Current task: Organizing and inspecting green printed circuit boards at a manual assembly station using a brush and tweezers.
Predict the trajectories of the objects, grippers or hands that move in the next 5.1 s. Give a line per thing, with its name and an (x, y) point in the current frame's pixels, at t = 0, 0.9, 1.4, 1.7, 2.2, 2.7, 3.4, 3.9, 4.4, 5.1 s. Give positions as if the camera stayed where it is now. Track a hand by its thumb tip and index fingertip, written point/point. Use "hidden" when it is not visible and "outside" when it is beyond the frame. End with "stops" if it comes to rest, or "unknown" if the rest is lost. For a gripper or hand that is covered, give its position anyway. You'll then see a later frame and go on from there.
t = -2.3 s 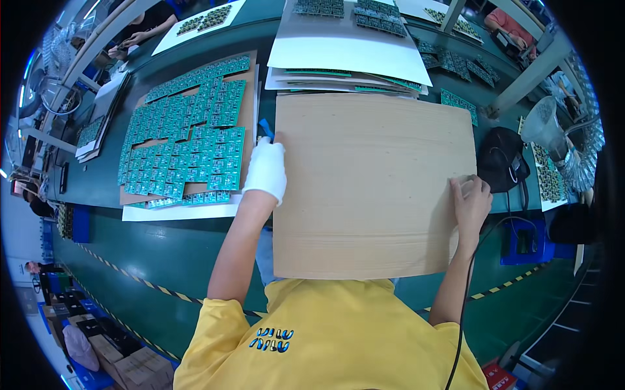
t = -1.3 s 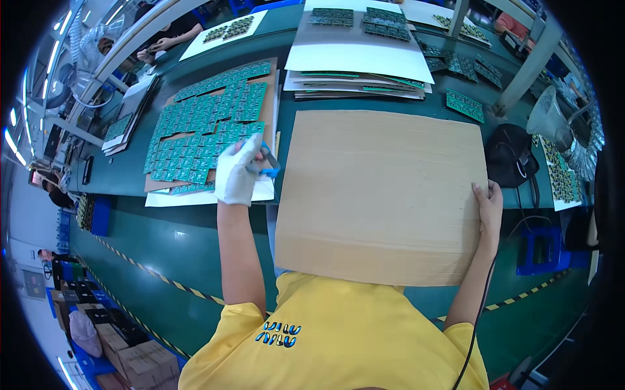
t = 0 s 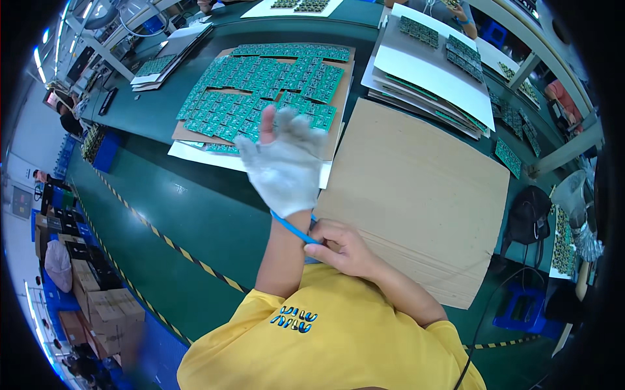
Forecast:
large creased cardboard sheet: (415, 200) (415, 200) (415, 200) (418, 205) (396, 201) (385, 207) (405, 198) (396, 198) (400, 196) (409, 196)
black brush and tweezers: hidden hidden hidden hidden (498, 198) (493, 178) (509, 190) stops
left hand: (243, 142)/(261, 112) (209, 148)/(207, 149) (200, 149)/(202, 155) (292, 189)/(288, 187) (303, 204)/(305, 204) (279, 196)/(280, 197) (304, 193)/(303, 195) (314, 196)/(315, 197) (324, 202)/(309, 196) (420, 165)/(417, 136)
right hand: (310, 250)/(309, 242) (328, 92)/(350, 88) (312, 102)/(334, 92) (421, 162)/(435, 147) (427, 164)/(439, 148) (491, 197)/(496, 190) (472, 150)/(467, 148) (464, 127)/(461, 130) (462, 124)/(456, 129) (466, 119)/(461, 118)

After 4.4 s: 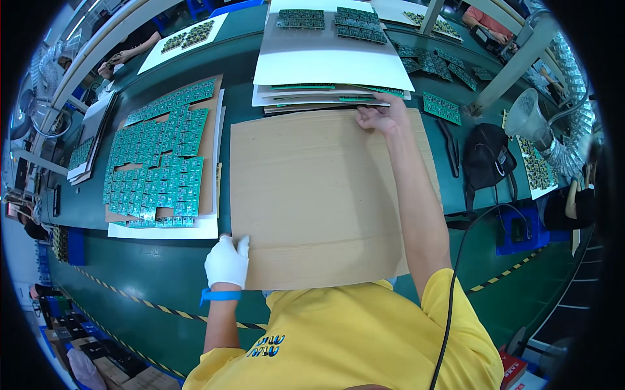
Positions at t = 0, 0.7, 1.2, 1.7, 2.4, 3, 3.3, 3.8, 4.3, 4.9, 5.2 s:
large creased cardboard sheet: (330, 198) (335, 197) (334, 194) (332, 192) (331, 189) (331, 189) (331, 189) (331, 189) (323, 183) (331, 181) (329, 183)
stack of white sheets with circuit boards: (330, 54) (331, 54) (332, 53) (330, 55) (328, 54) (330, 57) (329, 57) (343, 60) (328, 58) (332, 58) (334, 61)
left hand: (248, 240)/(234, 239) (333, 161)/(320, 130) (344, 194)/(337, 156) (314, 160)/(296, 133) (255, 100)/(249, 98) (264, 54)/(274, 68) (265, 60)/(271, 74) (275, 65)/(284, 77) (317, 261)/(340, 231) (327, 257)/(349, 245) (331, 255)/(349, 241)
right hand: (371, 94)/(368, 100) (372, 86)/(367, 87) (373, 86)/(368, 87) (363, 90)/(358, 94) (356, 102)/(354, 98) (353, 108)/(351, 106) (353, 116)/(355, 108) (370, 106)/(368, 104) (358, 103)/(354, 104) (357, 98)/(356, 99) (359, 96)/(356, 96)

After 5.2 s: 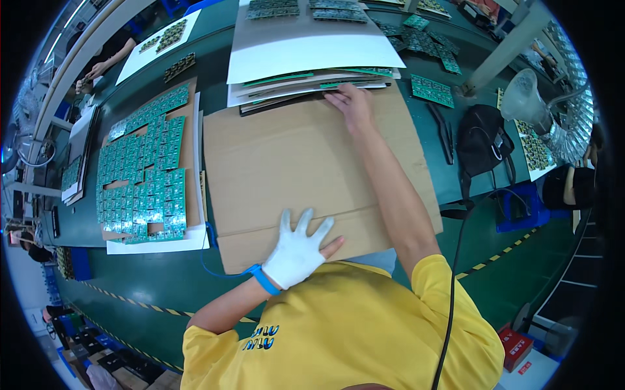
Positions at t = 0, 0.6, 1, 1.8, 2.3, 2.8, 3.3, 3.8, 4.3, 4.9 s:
large creased cardboard sheet: (317, 175) (312, 167) (312, 167) (314, 160) stops
cardboard sheet covered with circuit boards: (145, 164) (145, 164) (145, 164) (145, 164) (145, 164) (155, 172) (156, 172) (156, 177) (149, 169) (146, 170)
green circuit board panel: (432, 91) (432, 91) (432, 91) (432, 91) (432, 91) (432, 91) (432, 91) (432, 91) (432, 91) (431, 77)
left hand: (323, 252)/(341, 237) (315, 239)/(335, 226) (316, 240)/(336, 227) (134, 265)/(135, 259) (216, 255)/(218, 252) (199, 268)/(196, 265) (142, 240)/(138, 245) (146, 233)/(150, 243) (138, 238)/(141, 243) (256, 204)/(241, 182)
right hand: (341, 83)/(338, 82) (339, 82)/(336, 80) (343, 85)/(339, 86) (491, 355)/(483, 368) (328, 235)/(292, 221) (174, 81)/(189, 65) (181, 77)/(192, 75) (189, 87)/(201, 84) (212, 156)/(212, 127) (417, 90)/(428, 70)

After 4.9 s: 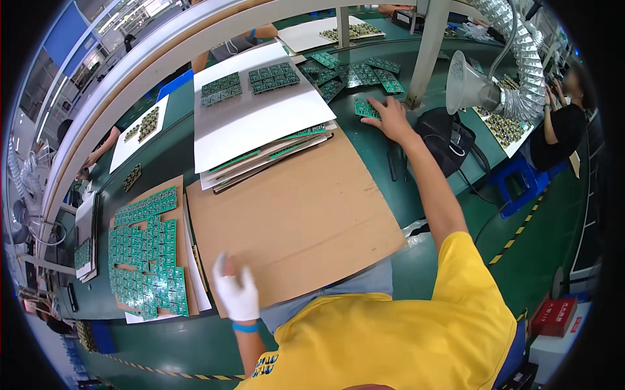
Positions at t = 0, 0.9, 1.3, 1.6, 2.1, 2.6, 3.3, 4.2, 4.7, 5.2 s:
cardboard sheet covered with circuit boards: (148, 252) (148, 252) (148, 252) (148, 252) (148, 252) (148, 252) (148, 252) (148, 252) (153, 265) (159, 268)
green circuit board panel: (372, 109) (235, 239) (229, 243) (231, 241) (234, 237) (221, 238) (216, 235) stops
green circuit board panel: hidden hidden hidden hidden (368, 76) (265, 215) (306, 198) (280, 200) (267, 201) (267, 201)
green circuit board panel: hidden hidden hidden (328, 95) (359, 88) (269, 235) (269, 215) (261, 229) stops
left hand: (243, 270)/(226, 255) (247, 253)/(222, 236) (239, 255)/(216, 241) (243, 253)/(217, 238) (242, 249)/(218, 235) (251, 252)/(229, 240) (269, 211)/(250, 202) (198, 254)/(177, 248) (144, 315)/(149, 317) (147, 320)/(154, 320)
right hand: (365, 126)/(369, 102) (321, 76)/(331, 76) (298, 84)/(308, 86) (316, 83)/(322, 85) (372, 74)/(369, 75) (283, 212)/(282, 217) (319, 191)/(320, 198) (294, 229)/(297, 196) (158, 187)/(159, 166) (141, 198)/(149, 196)

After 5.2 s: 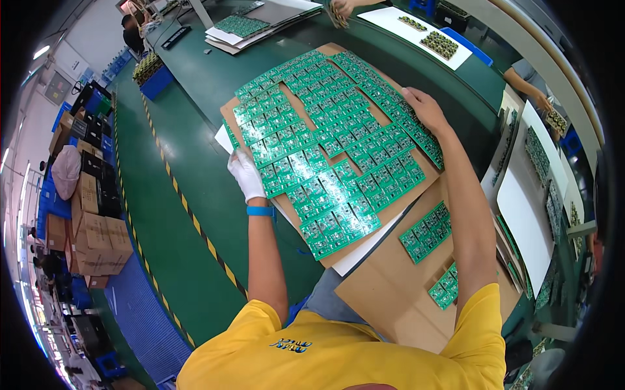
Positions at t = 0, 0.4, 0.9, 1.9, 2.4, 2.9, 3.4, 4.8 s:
cardboard sheet covered with circuit boards: (327, 146) (333, 145) (332, 150) (360, 147) (360, 147) (360, 147) (320, 130) (299, 116)
green circuit board panel: (427, 233) (427, 233) (427, 233) (427, 233) (434, 232) (447, 260) stops
green circuit board panel: (488, 295) (488, 295) (488, 295) (488, 295) (485, 297) (483, 293) (482, 291) (480, 284)
left hand: (238, 149)/(242, 155) (249, 145)/(249, 149) (244, 147)/(237, 141) (260, 197)/(251, 171) (423, 256)/(436, 227) (393, 210)/(399, 189) (228, 132)/(224, 134) (218, 123)/(221, 133)
right hand: (404, 91)/(402, 96) (407, 94)/(406, 95) (406, 94)/(404, 93) (523, 256)/(537, 238) (456, 298)/(487, 276) (454, 303)/(478, 279) (451, 304)/(479, 280) (455, 296)/(484, 277)

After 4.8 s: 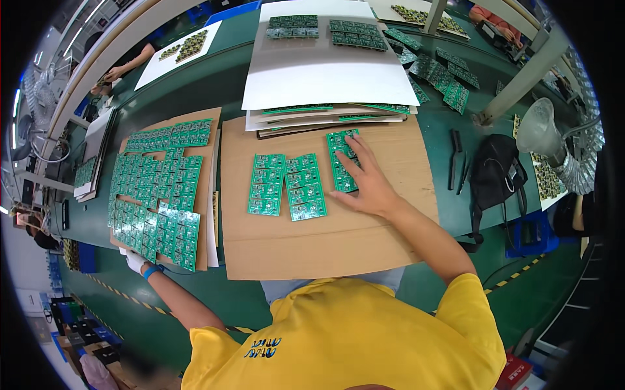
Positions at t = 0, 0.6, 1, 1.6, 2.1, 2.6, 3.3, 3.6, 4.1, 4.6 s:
green circuit board panel: (267, 184) (271, 180) (250, 176) stops
green circuit board panel: (345, 161) (352, 161) (352, 161) (352, 161) (351, 158) (325, 169) (323, 166) (325, 170) (307, 176) (307, 176)
green circuit board panel: (305, 186) (311, 182) (286, 177) (289, 173) (279, 178) stops
green circuit board panel: hidden (433, 69) (426, 72) (456, 71) (402, 146) (368, 167) (366, 168) (367, 166) (350, 170) (352, 170)
green circuit board panel: hidden hidden hidden hidden (421, 151) (398, 164) stops
green circuit board panel: hidden hidden hidden hidden hidden hidden (424, 88) (444, 93) (421, 161) (418, 163)
left hand: (121, 244)/(131, 248) (322, 230)/(321, 190) (300, 210)/(294, 180) (304, 205)/(296, 174) (362, 195)/(369, 163) (333, 202)/(341, 176) (347, 212)/(349, 181) (386, 197)/(392, 162) (364, 204)/(365, 170) (141, 142)/(167, 127)
right hand: (336, 192)/(339, 153) (440, 77)/(456, 67) (420, 86)/(426, 60) (455, 52)/(462, 45) (411, 184)/(400, 134) (375, 197)/(360, 161) (419, 87)/(426, 81) (448, 82)/(458, 82) (429, 159)/(437, 154) (422, 162)/(431, 161)

